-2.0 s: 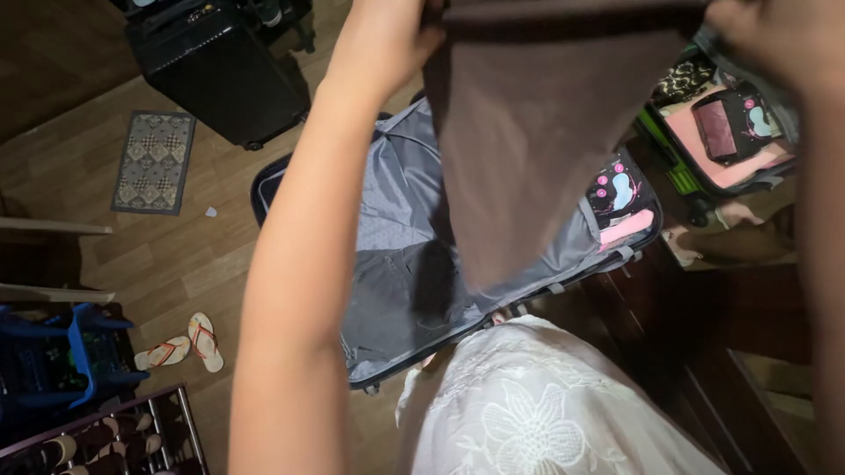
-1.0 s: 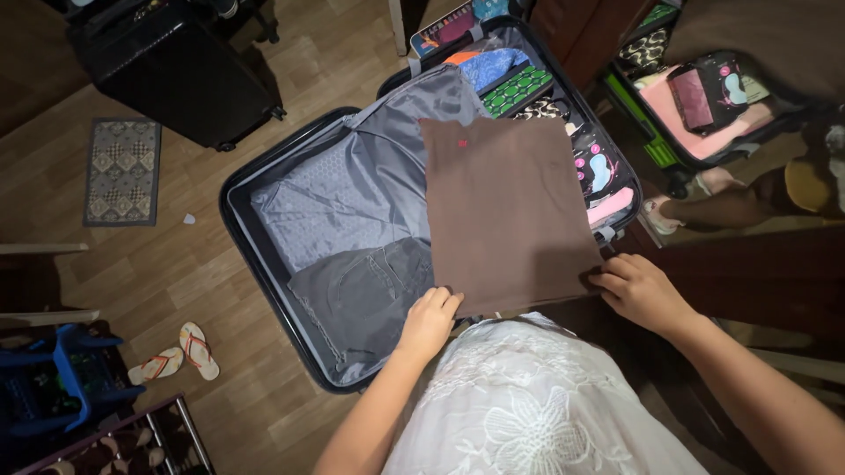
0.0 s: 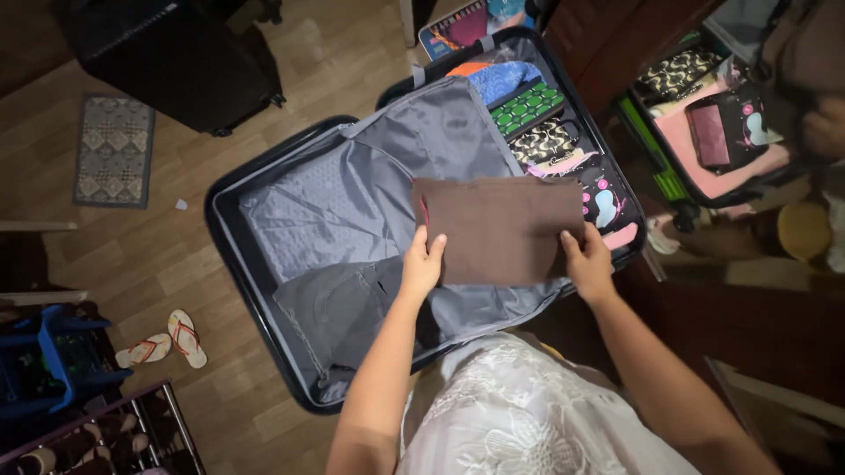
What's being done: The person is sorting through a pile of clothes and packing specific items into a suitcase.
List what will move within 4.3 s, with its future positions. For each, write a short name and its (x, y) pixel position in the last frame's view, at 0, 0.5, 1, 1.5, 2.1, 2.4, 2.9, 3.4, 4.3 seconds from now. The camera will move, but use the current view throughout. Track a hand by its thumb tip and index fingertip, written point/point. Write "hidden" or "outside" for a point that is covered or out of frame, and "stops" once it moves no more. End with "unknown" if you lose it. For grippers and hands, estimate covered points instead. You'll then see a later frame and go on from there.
brown garment: (502, 231) (511, 217) (493, 224) (315, 185) (325, 148) (333, 152) (344, 154) (342, 154) (329, 137)
left hand: (443, 237)/(437, 227) (455, 235)/(426, 227) (439, 243)/(440, 240) (287, 175)/(280, 160) (331, 171)/(318, 140) (336, 177)/(321, 138) (341, 176)/(324, 137) (339, 155)/(326, 129) (326, 241)/(316, 232)
right hand: (560, 235)/(560, 226) (566, 222)/(585, 210) (548, 229)/(539, 207) (387, 242)/(391, 224) (393, 207)/(392, 214) (401, 223)/(398, 226) (409, 217)/(405, 214) (412, 215)/(404, 221) (347, 236)/(335, 211)

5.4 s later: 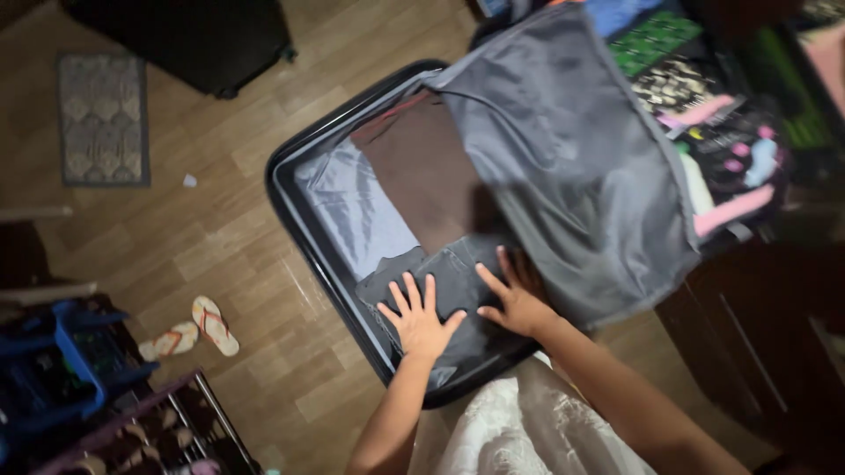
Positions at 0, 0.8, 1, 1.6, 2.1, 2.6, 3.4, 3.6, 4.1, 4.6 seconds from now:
left hand: (464, 315)/(429, 276) outside outside outside outside outside outside outside outside outside
right hand: (482, 313)/(481, 269) outside outside outside outside outside outside outside outside outside

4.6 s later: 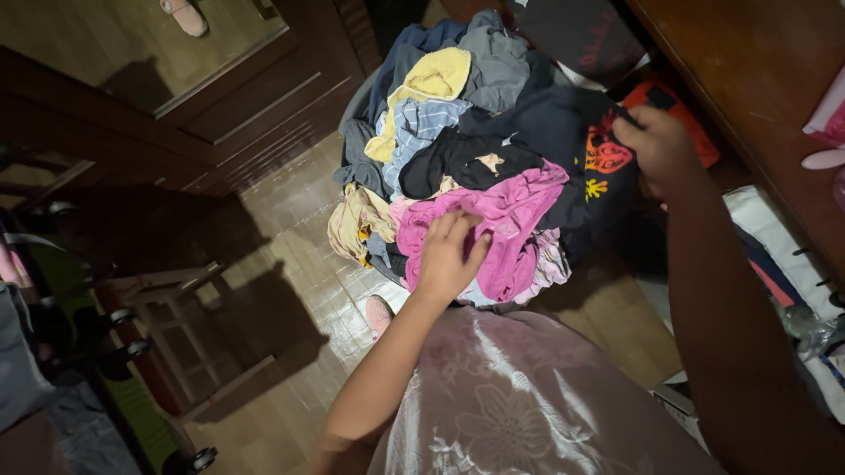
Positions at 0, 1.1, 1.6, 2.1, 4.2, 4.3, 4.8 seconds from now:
purple shorts: hidden hidden (592, 148) (592, 148) (474, 101) (440, 144) (290, 284)
bright pink garment: (486, 235) (476, 267) stops
black shirt with colorful handprints: (548, 142) (517, 162) (494, 140) (492, 138) (533, 148) stops
left hand: (485, 237)/(476, 220) (533, 254)/(518, 192) (527, 192)/(500, 141) (479, 177)/(470, 139) (437, 148)/(461, 117) (363, 164)/(402, 135) (188, 294)/(199, 257)
right hand: (617, 122)/(610, 124) (589, 217)/(606, 197) (505, 234)/(529, 187) (573, 196)/(587, 180) outside outside (276, 256)/(256, 240)

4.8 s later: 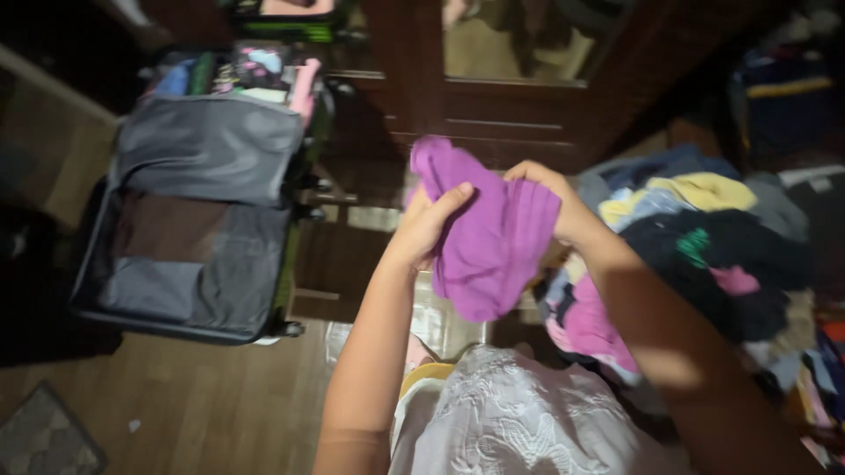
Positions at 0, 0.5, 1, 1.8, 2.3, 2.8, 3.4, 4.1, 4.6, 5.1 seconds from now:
purple shorts: (486, 235) (381, 236) (343, 282) (294, 245) (294, 221) (276, 274) (241, 220) (195, 245) (183, 231) (181, 218)
left hand: (463, 184)/(465, 167) (372, 251)/(355, 226) (242, 270)/(264, 239) (148, 280)/(180, 234) (305, 259)/(300, 244) (275, 301)/(288, 281) (175, 335)/(182, 305) (39, 390)/(15, 386) (33, 376)/(23, 367) outside
right hand: (507, 208)/(505, 186) (356, 210)/(352, 196) (344, 233)/(339, 216) (319, 197)/(314, 198) (266, 187)/(204, 199) (295, 186)/(283, 186) (295, 141)/(300, 135) (264, 89)/(253, 87) (251, 86)/(233, 82) (247, 48)/(250, 49)

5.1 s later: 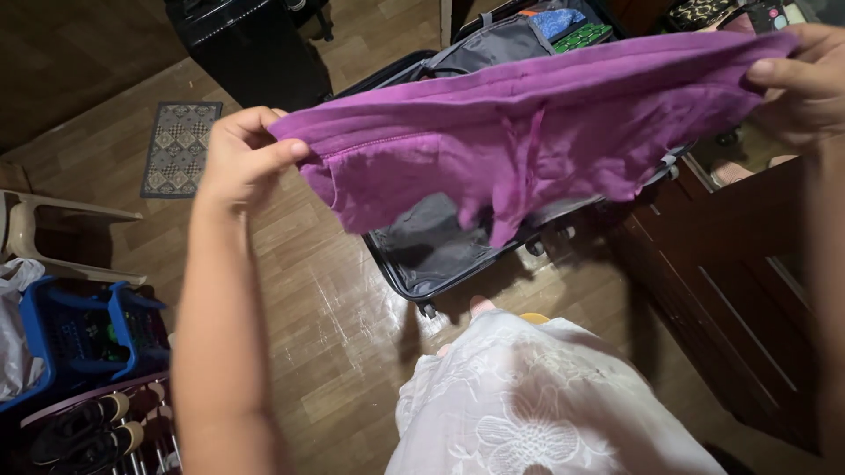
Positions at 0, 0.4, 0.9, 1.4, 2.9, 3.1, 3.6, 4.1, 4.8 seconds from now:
purple shorts: (515, 142) (514, 185) (494, 214) (516, 175) (500, 166) (510, 156) (530, 191) (517, 215) (527, 241)
left hand: (303, 144)/(290, 138) (267, 200)/(256, 191) (352, 218)/(351, 197) (322, 165)/(318, 169) (434, 183)/(429, 127) (499, 222)/(503, 179) (566, 263)/(574, 226) (479, 241)/(478, 189) (403, 274)/(403, 265)
right hand: (737, 69)/(738, 71) (763, 104)/(786, 101) (669, 148)/(659, 142) (713, 102)/(730, 105) (551, 114)/(537, 96) (551, 99)/(541, 78) (536, 160)/(533, 140) (556, 198)/(505, 202) (598, 214)/(571, 211)

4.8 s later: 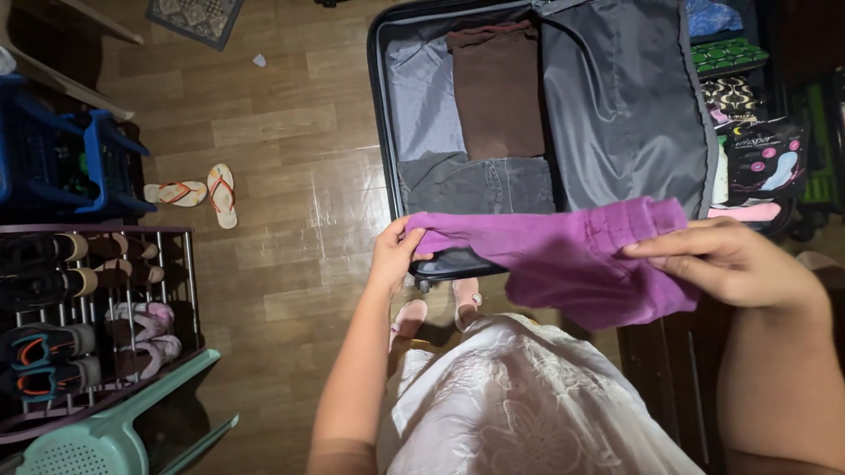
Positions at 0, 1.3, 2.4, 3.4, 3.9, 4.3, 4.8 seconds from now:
purple shorts: (574, 257) (500, 177) (493, 168) (509, 178) (518, 169) (500, 178) (504, 187)
left hand: (422, 228)/(425, 218) (420, 153)/(420, 146) (463, 252)/(461, 247) (463, 183)/(463, 170) (473, 197)/(475, 162) (453, 246)/(461, 232) (457, 244)/(445, 239)
right hand: (670, 268)/(644, 252) (557, 197)/(543, 164) (539, 218)/(529, 175) (539, 240)/(514, 185) (535, 242)/(522, 190) (515, 249)/(530, 244) (503, 257)/(516, 240)

